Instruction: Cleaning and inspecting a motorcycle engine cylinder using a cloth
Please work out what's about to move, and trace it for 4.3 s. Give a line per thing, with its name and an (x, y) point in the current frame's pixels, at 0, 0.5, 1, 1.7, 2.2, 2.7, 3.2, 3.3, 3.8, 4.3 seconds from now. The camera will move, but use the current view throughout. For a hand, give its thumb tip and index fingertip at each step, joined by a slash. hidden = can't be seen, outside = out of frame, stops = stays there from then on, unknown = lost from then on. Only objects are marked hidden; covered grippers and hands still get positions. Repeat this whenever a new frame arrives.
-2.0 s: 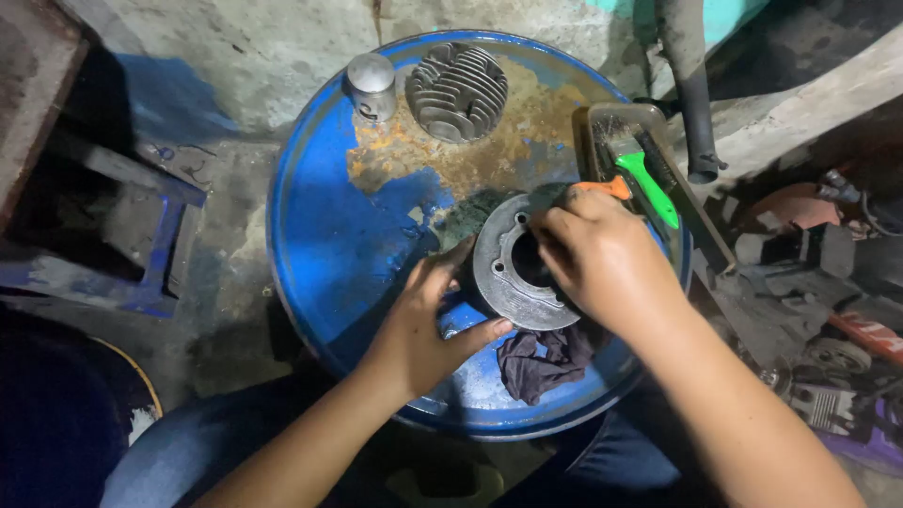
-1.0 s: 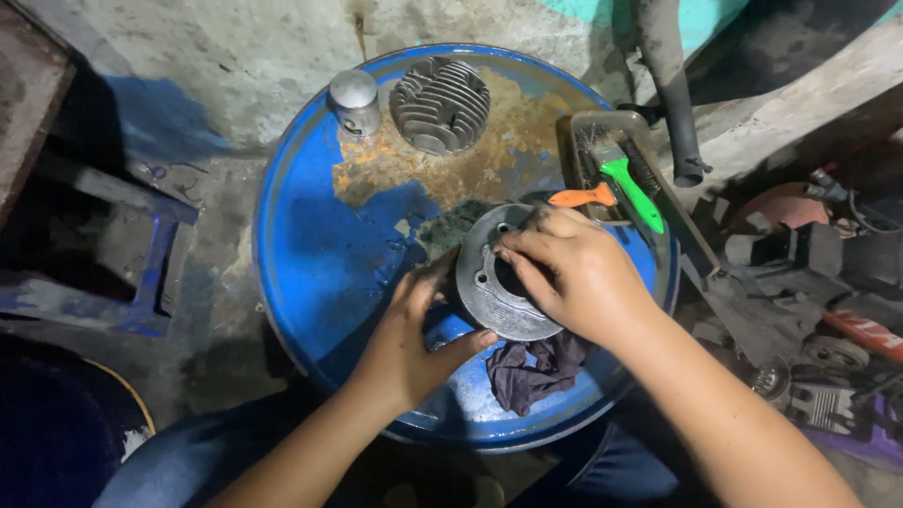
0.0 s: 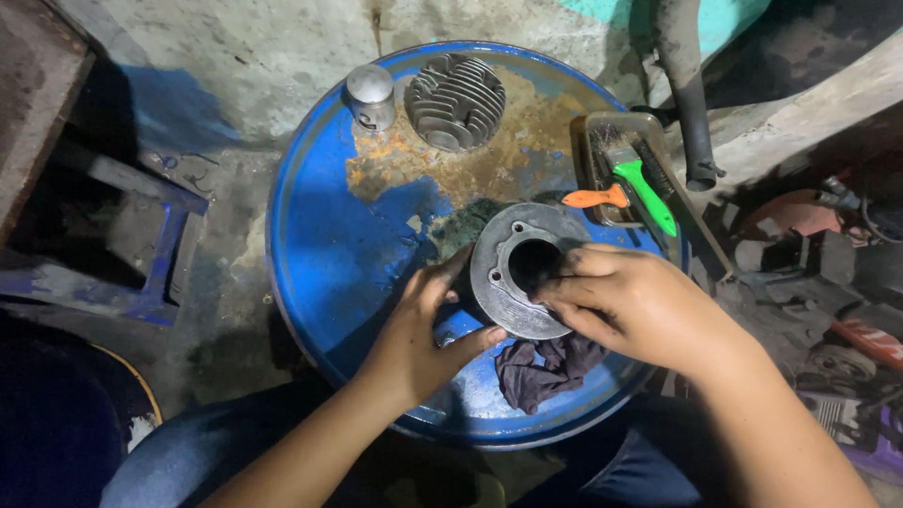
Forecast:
small dark scouring cloth: (556, 271) (585, 270) (580, 257) (574, 279) (546, 272) (506, 247) (508, 245) (504, 248) (503, 246) (503, 255)
right hand: (554, 305)/(554, 305) (590, 308)/(576, 289) (584, 293)/(583, 269) (555, 317)/(554, 302) (536, 307)/(533, 291) (507, 280)/(504, 261) (508, 276)/(508, 264) (508, 275)/(508, 259) (509, 276)/(509, 261) (513, 287)/(510, 275)

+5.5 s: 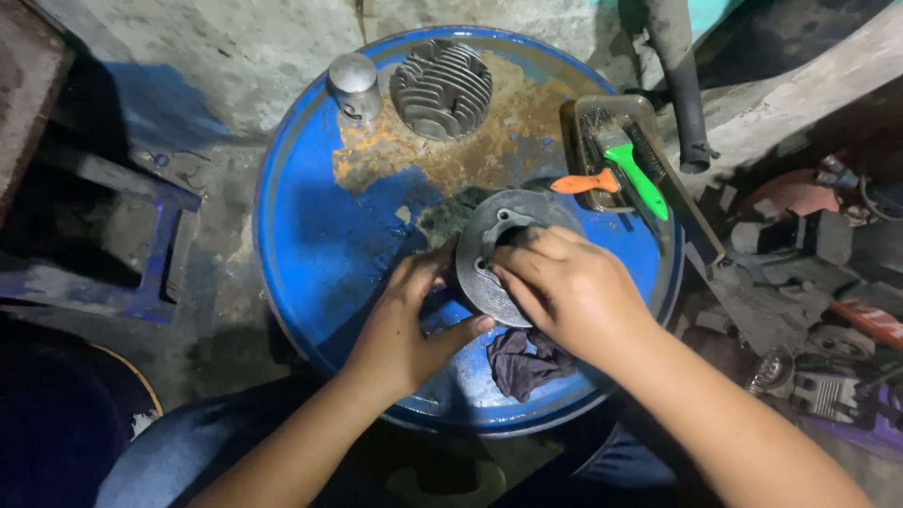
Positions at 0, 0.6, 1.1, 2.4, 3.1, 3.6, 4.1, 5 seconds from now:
right hand: (496, 274)/(493, 259) (507, 286)/(500, 275) (506, 281)/(497, 276) (508, 277)/(503, 275) (518, 282)/(512, 279) (509, 275)/(505, 271) (500, 272)/(498, 266) (500, 275)/(499, 271)

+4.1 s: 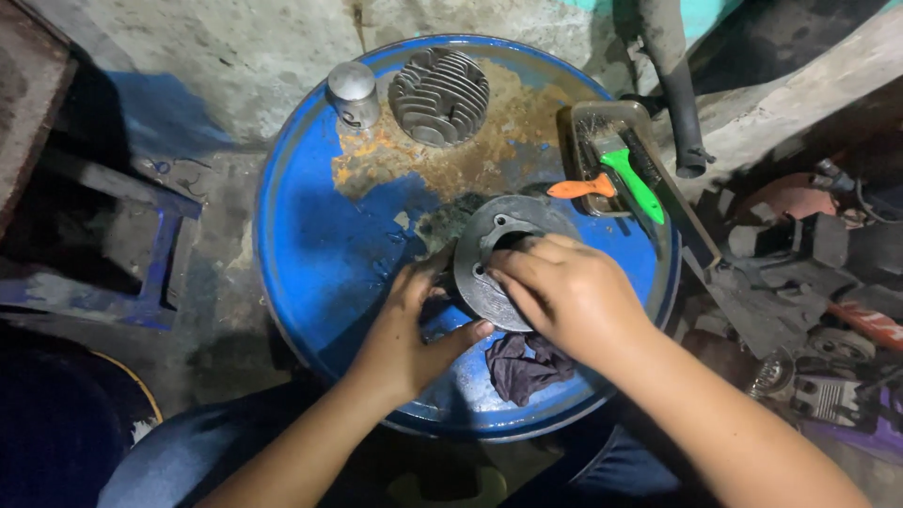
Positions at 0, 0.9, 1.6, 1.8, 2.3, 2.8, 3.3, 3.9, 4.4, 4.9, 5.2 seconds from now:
left hand: (490, 330)/(460, 255) (489, 328)/(458, 254) (491, 328)/(456, 253) (488, 327)/(456, 250) (487, 329)/(455, 252) (487, 329)/(454, 251) (481, 326)/(456, 244) (478, 325)/(453, 249) (483, 316)/(445, 255) (481, 311)/(441, 250) (487, 313)/(446, 242)
right hand: (497, 277)/(495, 271) (497, 279)/(497, 276) (517, 291)/(514, 291) (502, 277)/(497, 270) (504, 279)/(500, 275) (514, 289)/(512, 289) (567, 303)/(559, 290) (566, 277)/(569, 264) (561, 287)/(561, 273) (568, 288)/(565, 274) (564, 284)/(565, 267)

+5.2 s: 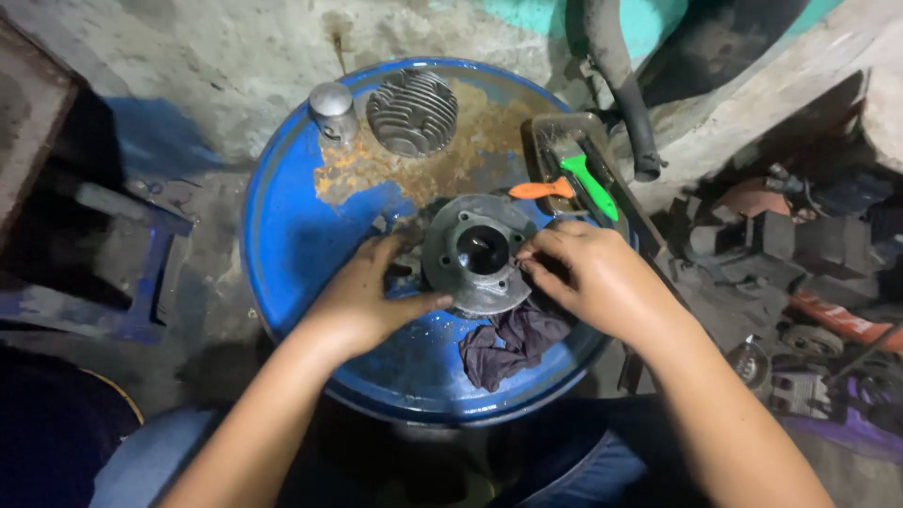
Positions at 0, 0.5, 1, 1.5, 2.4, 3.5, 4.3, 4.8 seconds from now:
small dark scouring cloth: (531, 248) (522, 231) (525, 252) (520, 235) (517, 227) (507, 266) stops
left hand: (453, 301)/(417, 240) (453, 300)/(415, 243) (443, 312)/(423, 256) (436, 308)/(420, 242) (431, 298)/(418, 253) (430, 301)/(416, 268) stops
right hand: (523, 272)/(524, 257) (518, 244)/(513, 228) (514, 259)/(514, 251) (525, 273)/(524, 241) (522, 261)/(520, 228) (500, 288)/(493, 264) (499, 286)/(493, 258) (500, 296)/(501, 286)

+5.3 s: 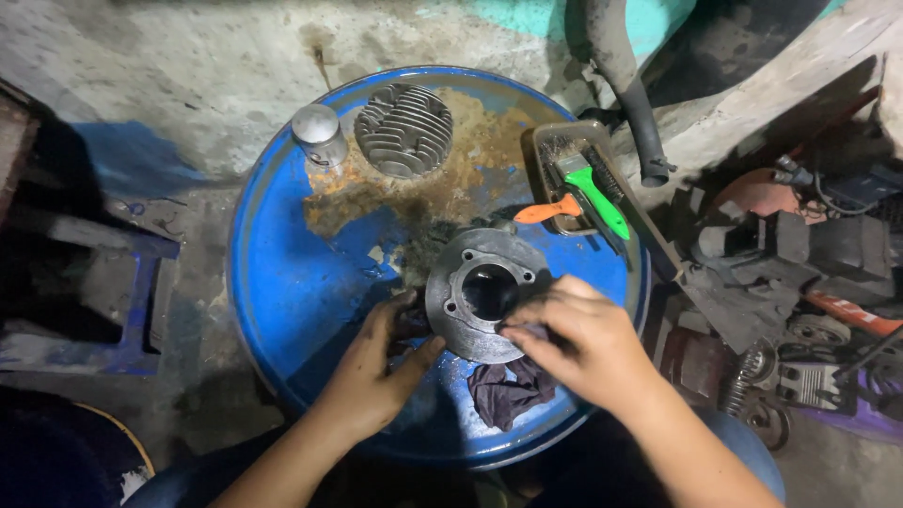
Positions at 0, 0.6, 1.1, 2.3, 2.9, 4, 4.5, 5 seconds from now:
small dark scouring cloth: (518, 309) (543, 281) (542, 283) (545, 284) (538, 296) (525, 298) (533, 284) (527, 291)
right hand: (506, 339)/(509, 324) (546, 299)/(541, 284) (539, 304)/(541, 294) (541, 305)/(543, 292) (534, 332)/(529, 318) (523, 328)/(522, 313) (532, 308)/(533, 276) (525, 315)/(521, 279)

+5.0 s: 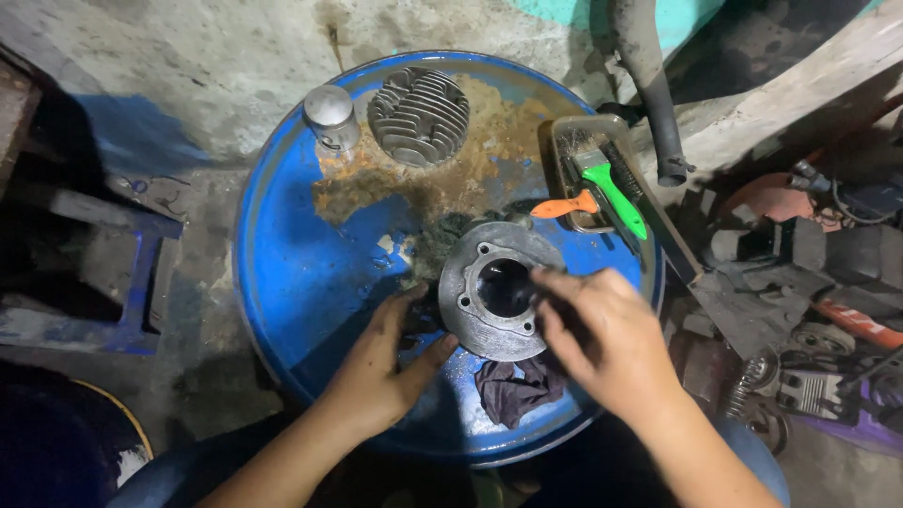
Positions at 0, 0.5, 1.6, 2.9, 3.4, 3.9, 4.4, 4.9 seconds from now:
small dark scouring cloth: (543, 289) (537, 304) (551, 272) (544, 292) (540, 301) (553, 280) (548, 297) (551, 290)
right hand: (540, 313)/(538, 277) (528, 333)/(522, 302) (551, 301)/(551, 293) (545, 317)/(542, 314) (523, 345)/(524, 338) (555, 300)/(558, 296) (544, 333)/(542, 325) (543, 324)/(548, 318)

